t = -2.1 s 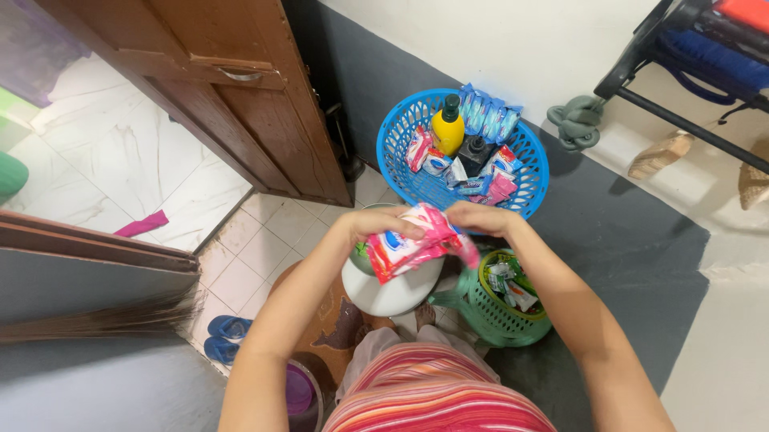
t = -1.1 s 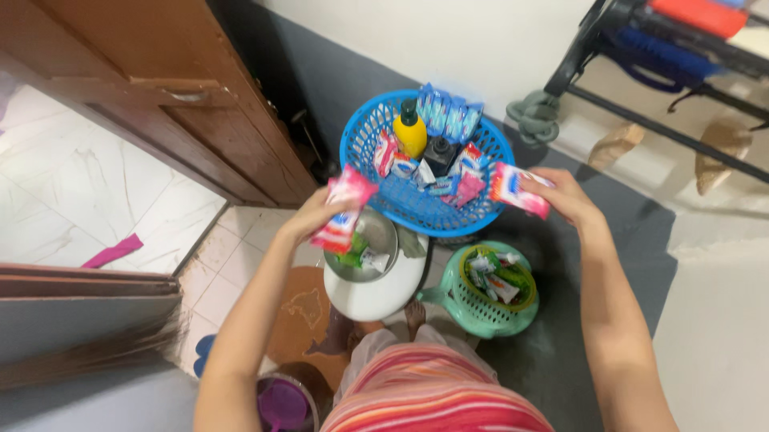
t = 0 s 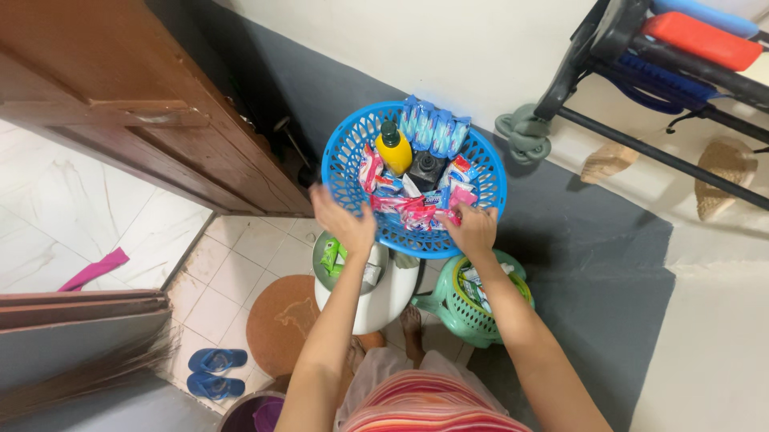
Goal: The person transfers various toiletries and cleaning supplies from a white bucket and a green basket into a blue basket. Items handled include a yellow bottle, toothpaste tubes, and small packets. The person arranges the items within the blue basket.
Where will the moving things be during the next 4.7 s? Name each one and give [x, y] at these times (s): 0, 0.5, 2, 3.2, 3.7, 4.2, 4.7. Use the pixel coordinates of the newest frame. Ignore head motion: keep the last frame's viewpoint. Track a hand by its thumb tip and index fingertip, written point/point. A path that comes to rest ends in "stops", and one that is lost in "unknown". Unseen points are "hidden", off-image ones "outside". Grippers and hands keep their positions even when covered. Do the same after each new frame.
pink and red sachet: [369, 169] [369, 169] [352, 205] [341, 300] [222, 239] [356, 228] [326, 267]
pink and red sachet: hidden hidden [403, 230] [376, 285] [471, 206] hidden hidden
left hand: [371, 205]/[335, 189] [365, 208]/[324, 184] [337, 224]/[321, 207] [360, 306]/[355, 303] [224, 214]/[238, 223] [359, 209]/[355, 199] [320, 257]/[321, 226]
right hand: [436, 217]/[454, 212] [443, 210]/[458, 205] [387, 225]/[364, 201] [365, 294]/[377, 285] [453, 187]/[454, 190] [379, 183]/[367, 188] [397, 183]/[389, 157]

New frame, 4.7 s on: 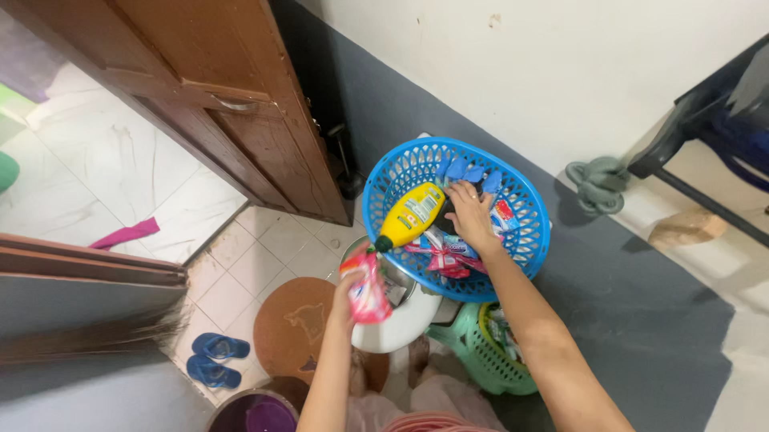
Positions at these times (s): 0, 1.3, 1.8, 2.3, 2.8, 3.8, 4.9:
yellow pump bottle: [411, 215] [455, 187] [450, 181] [454, 178] [459, 185] stops
strip of blue sachets: [471, 175] [471, 175] [471, 175] [471, 175] [481, 171] [489, 167] [460, 195]
pink and red sachet: [365, 288] [397, 293] [395, 183] [421, 179] stops
left hand: [363, 277]/[366, 246] [407, 279]/[401, 245] [412, 186]/[394, 161] [405, 223]/[376, 201] [438, 244]/[399, 209] [433, 249]/[406, 215] [420, 266]/[374, 228]
right hand: [448, 217]/[446, 189] [444, 183]/[475, 148] [438, 197]/[460, 163] [437, 191]/[467, 163] [480, 198]/[491, 174] [489, 184]/[497, 166] [466, 212]/[473, 193]

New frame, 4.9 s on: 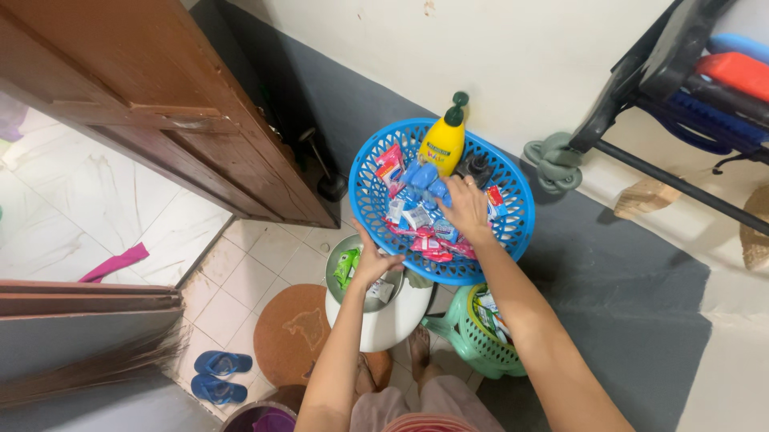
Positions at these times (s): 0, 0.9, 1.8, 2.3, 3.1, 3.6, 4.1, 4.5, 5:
strip of blue sachets: [428, 182] [488, 155] [477, 162] [490, 166] stops
white sachet strip: [380, 290] [380, 290] [380, 290] [380, 290] [381, 294] [385, 274] [369, 322] [364, 272] [376, 236]
left hand: [399, 257]/[351, 223] [402, 257]/[354, 220] [399, 256]/[351, 219] [398, 252]/[354, 226] [348, 269]/[343, 248] [346, 313]/[338, 294] [347, 313]/[343, 295] [346, 269]/[338, 249] [377, 237]/[376, 226]
right hand: [438, 198]/[443, 179] [489, 179]/[507, 173] [504, 160]/[509, 161] [437, 286]/[437, 282] [387, 299]/[386, 290] [387, 284]/[390, 272] [360, 297]/[349, 289] [361, 298]/[355, 306] [381, 270]/[383, 275]

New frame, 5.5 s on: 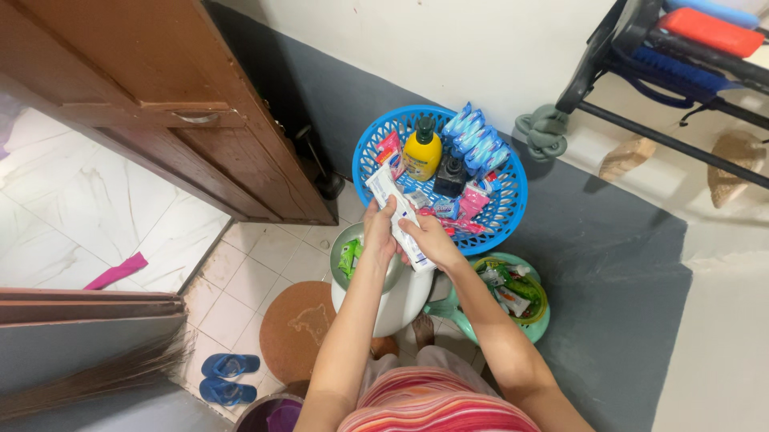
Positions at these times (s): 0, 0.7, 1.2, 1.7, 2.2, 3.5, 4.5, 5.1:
white sachet strip: [398, 216] [379, 209] [390, 255] [389, 279] [413, 208] [433, 202] stops
green sachet: [348, 257] [348, 257] [348, 257] [348, 257] [348, 257] [348, 257] [357, 257] [347, 282]
pair of green sachets: [359, 261] [359, 261] [359, 261] [359, 261] [359, 261] [359, 261] [361, 246] [370, 289]
left hand: [392, 196]/[392, 190] [353, 222]/[353, 200] [398, 267]/[395, 271] [392, 281]/[383, 276] [393, 186]/[407, 187] [348, 236]/[349, 229] [351, 292]/[350, 281] [354, 290]/[340, 274]
right hand: [402, 221]/[398, 233] [417, 216]/[405, 191] [423, 272]/[408, 235] [408, 274]/[415, 281] [430, 170]/[424, 166] [385, 292]/[380, 279] [367, 264]/[351, 250] [372, 307]/[365, 277]

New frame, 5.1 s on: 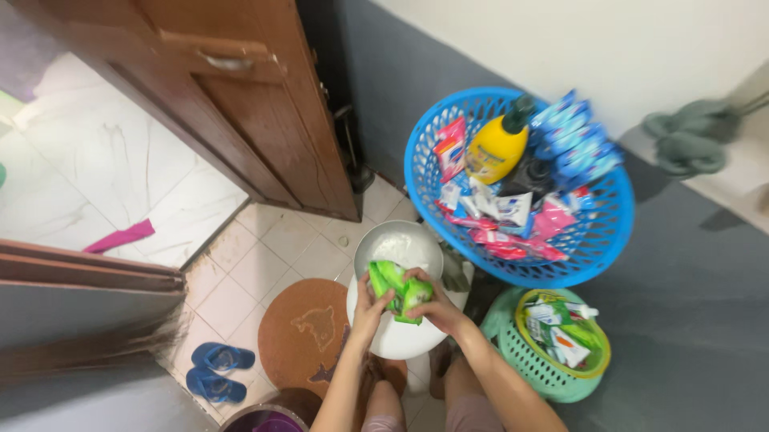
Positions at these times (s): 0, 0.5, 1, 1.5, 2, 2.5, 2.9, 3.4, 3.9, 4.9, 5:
green sachet: [387, 283] [489, 263] [518, 256] [506, 254] [427, 134] [483, 164] [461, 178] stops
pair of green sachets: [413, 296] [585, 228] [568, 248] [606, 283] [755, 289] [717, 268] [693, 225] [581, 235] [526, 262] [610, 142] [651, 58]
left hand: [391, 295]/[375, 272] [474, 273]/[485, 259] [580, 276]/[586, 257] [556, 290]/[548, 274] [456, 121]/[447, 124] [480, 161]/[478, 157] [509, 192]/[519, 171] [570, 234]/[561, 227] [525, 261]/[522, 258] [473, 190]/[421, 171] [474, 241]/[438, 234]
right hand: [411, 319]/[407, 282] [585, 245]/[568, 202] [561, 301]/[553, 200] [574, 288]/[554, 288] [698, 240]/[680, 249] [712, 214]/[696, 225] [709, 182]/[698, 188] [682, 189]/[651, 191] [542, 263]/[528, 266] [635, 108]/[625, 101] [672, 31]/[670, 23]

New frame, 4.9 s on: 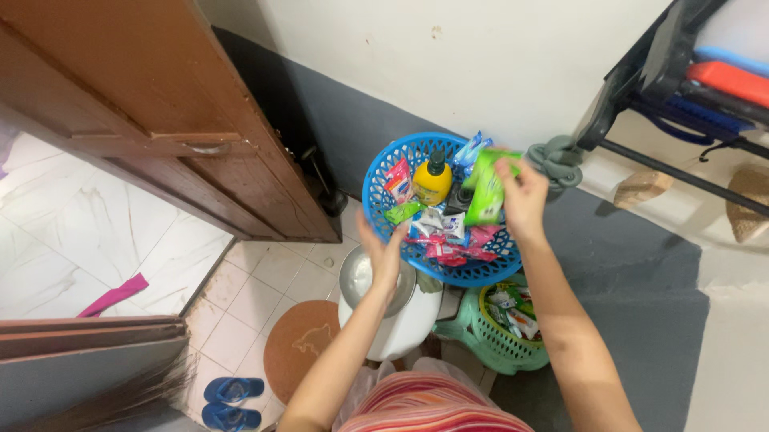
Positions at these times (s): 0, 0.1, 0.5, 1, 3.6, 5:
blue plastic basket: [447, 210] [444, 207] [447, 200] [448, 204] [471, 221] [471, 221]
pair of green sachets: [489, 187] [499, 133] [442, 136] [445, 163] stops
gold sachet bundle: outside outside outside outside outside [517, 263]
left hand: [406, 228]/[367, 215] [418, 263]/[393, 258] [431, 259]/[434, 257] [435, 267]/[437, 264] outside [542, 260]/[516, 225]
right hand: [499, 164]/[493, 158] [506, 116]/[506, 109] [444, 130]/[447, 124] [487, 144]/[483, 164] unknown

